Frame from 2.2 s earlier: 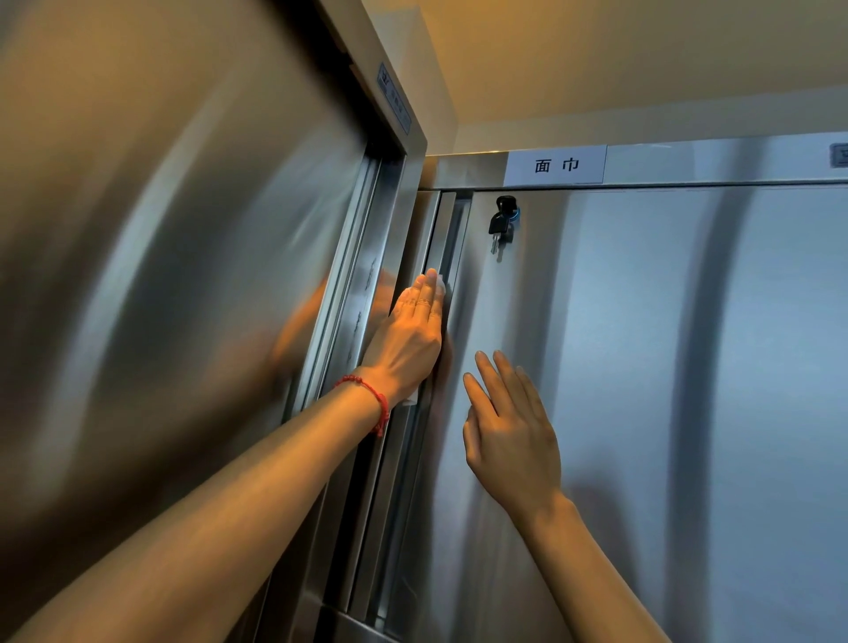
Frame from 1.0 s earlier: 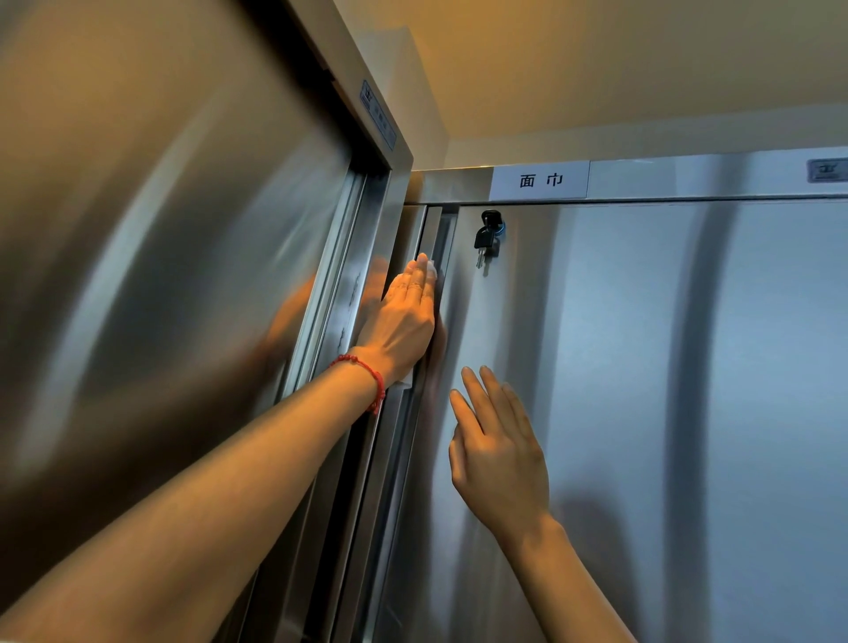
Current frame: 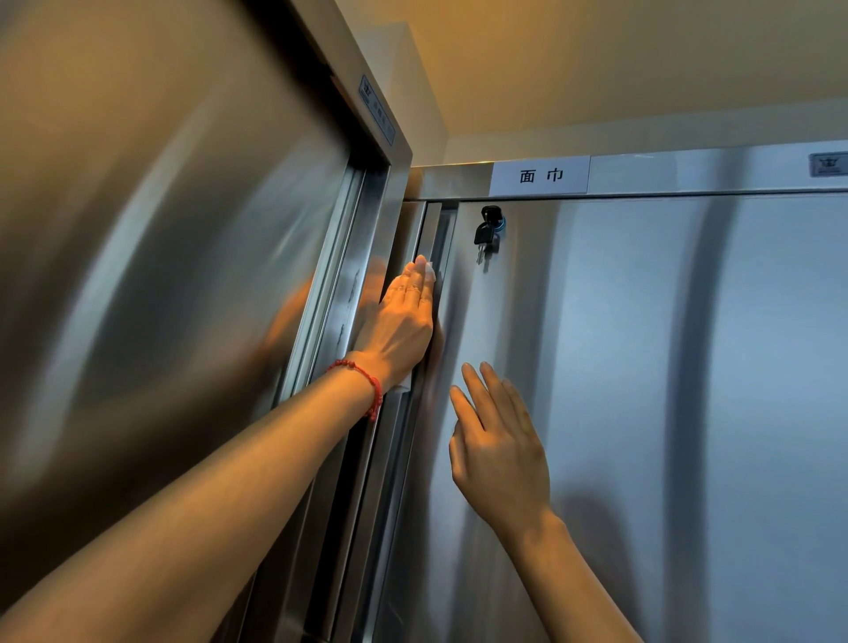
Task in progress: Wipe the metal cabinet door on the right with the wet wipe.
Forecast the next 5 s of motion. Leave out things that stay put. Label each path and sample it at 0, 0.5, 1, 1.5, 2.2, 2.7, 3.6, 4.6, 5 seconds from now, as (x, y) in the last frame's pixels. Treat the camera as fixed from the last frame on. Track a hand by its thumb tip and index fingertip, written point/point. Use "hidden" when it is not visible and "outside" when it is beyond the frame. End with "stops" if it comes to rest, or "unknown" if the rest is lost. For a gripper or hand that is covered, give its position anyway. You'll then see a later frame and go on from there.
white wet wipe: (431, 270) (432, 263) (437, 237) (432, 264) (421, 314) (413, 357) (397, 428) (392, 453) (392, 447)
left hand: (414, 297)/(424, 256) (414, 290)/(426, 250) (418, 265)/(433, 224) (410, 294)/(422, 250) (403, 350)/(411, 308) (402, 390)/(415, 366) (373, 460)/(395, 429) (388, 494)/(392, 457) (386, 485)/(386, 453)

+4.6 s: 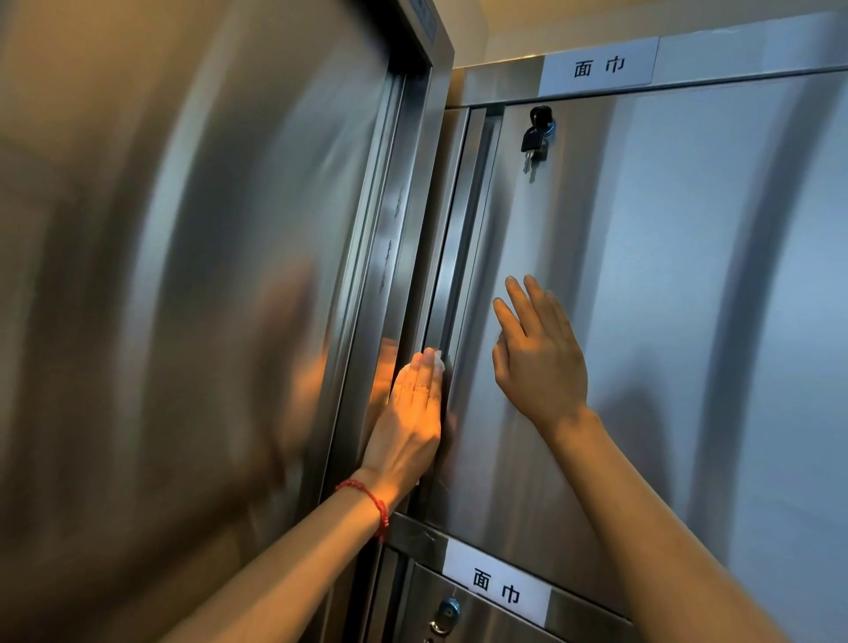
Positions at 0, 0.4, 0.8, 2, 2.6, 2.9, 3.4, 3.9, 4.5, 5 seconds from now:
white wet wipe: (439, 361) (439, 355) (436, 365) (436, 374) (437, 370) (433, 390) (432, 395) (424, 436) (422, 442) (430, 402)
left hand: (437, 394)/(439, 364) (434, 386)/(433, 362) (424, 391)/(436, 372) (417, 403)/(429, 380) (439, 405)/(431, 375) (420, 418)/(426, 395) (411, 422)/(429, 403) (396, 466)/(417, 436) (398, 471)/(404, 429) (405, 436)/(424, 404)

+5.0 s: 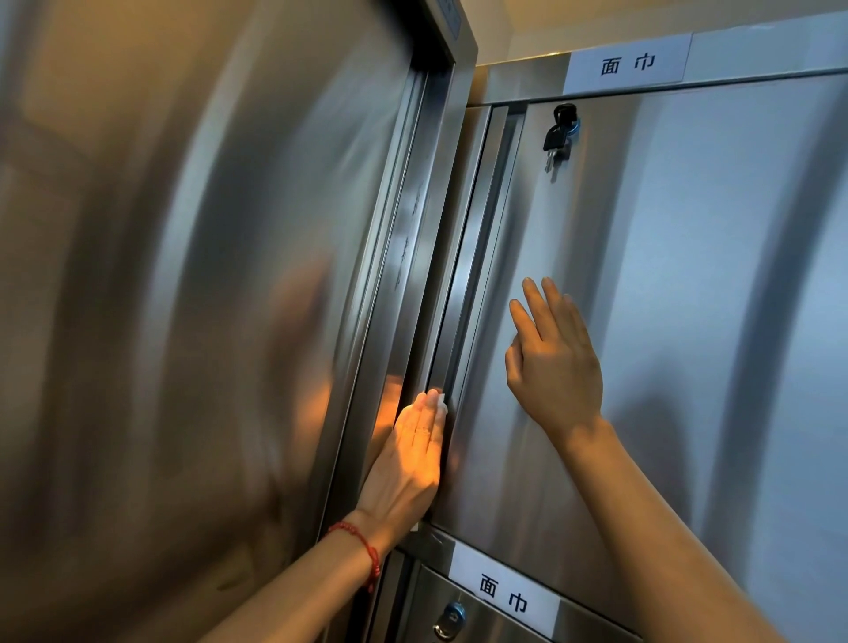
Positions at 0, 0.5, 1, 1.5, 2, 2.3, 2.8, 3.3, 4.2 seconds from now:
white wet wipe: (441, 403) (449, 366) (459, 325) (470, 277) (480, 238) (483, 218) (484, 213) (475, 259) (468, 328)
left hand: (415, 436)/(435, 405) (436, 393)/(448, 367) (441, 352)/(457, 327) (459, 311)/(471, 290) (463, 272)/(470, 228) (469, 253)/(476, 211) (468, 247)/(479, 203) (469, 299)/(488, 264) (436, 349)/(468, 328)
right hand: (520, 339)/(522, 301) (518, 341)/(522, 300) (520, 342)/(522, 302) (518, 343)/(521, 302) (516, 345)/(520, 303) (513, 347)/(521, 304) (511, 349)/(520, 305) (513, 349)/(519, 306) (501, 385)/(504, 347)

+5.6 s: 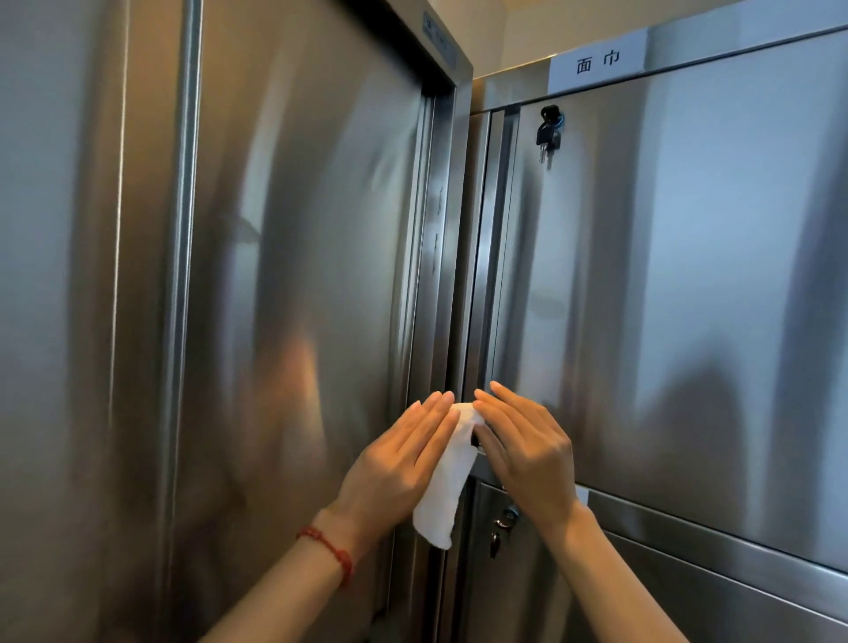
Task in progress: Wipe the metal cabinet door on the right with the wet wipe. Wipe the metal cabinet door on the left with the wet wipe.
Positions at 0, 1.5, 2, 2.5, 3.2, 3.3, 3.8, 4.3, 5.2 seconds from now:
white wet wipe: (448, 475) outside hidden hidden hidden hidden hidden hidden hidden
left hand: (436, 436)/(452, 406) outside unknown
right hand: (476, 414)/(479, 399) outside unknown

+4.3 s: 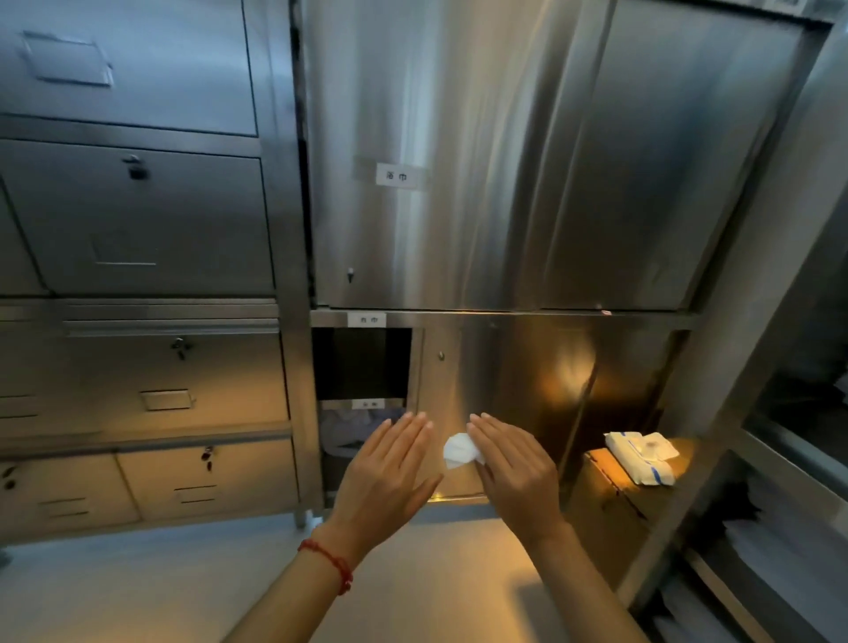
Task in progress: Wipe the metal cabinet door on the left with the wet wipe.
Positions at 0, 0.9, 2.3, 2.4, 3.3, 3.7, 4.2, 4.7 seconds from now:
white wet wipe: (461, 451) (321, 367) (48, 294) (46, 284) (45, 234) (38, 223) (15, 190) outside
left hand: (442, 462)/(428, 426) (311, 378)/(294, 358) (12, 296)/(10, 294) (8, 285)/(6, 283) (19, 241)/(12, 227) (9, 226)/(10, 208) outside outside
right hand: (463, 441)/(469, 422) (326, 375)/(326, 348) (59, 306)/(49, 278) (56, 296)/(47, 267) (46, 236)/(50, 219) (44, 229)/(42, 210) (23, 196)/(17, 178) outside

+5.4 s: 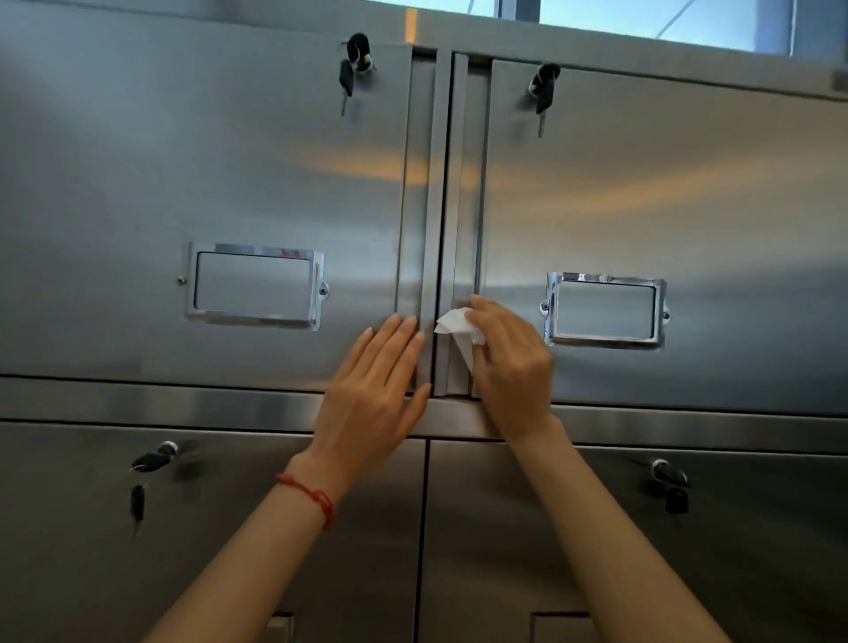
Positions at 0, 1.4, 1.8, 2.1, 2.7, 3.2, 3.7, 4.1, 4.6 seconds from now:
white wet wipe: (458, 329) (438, 312) (436, 310) (438, 293) (439, 291) (439, 283) (441, 274) stops
left hand: (426, 376)/(414, 331) (422, 335)/(408, 288) (419, 333)/(407, 284) (418, 323)/(409, 270) (414, 313)/(397, 258) (413, 288)/(394, 234) stops
right hand: (472, 320)/(471, 310) (452, 334)/(448, 305) (453, 337)/(446, 310) (454, 320)/(449, 296) (452, 313)/(445, 287) (454, 293)/(449, 275) (465, 302)/(449, 273) stops

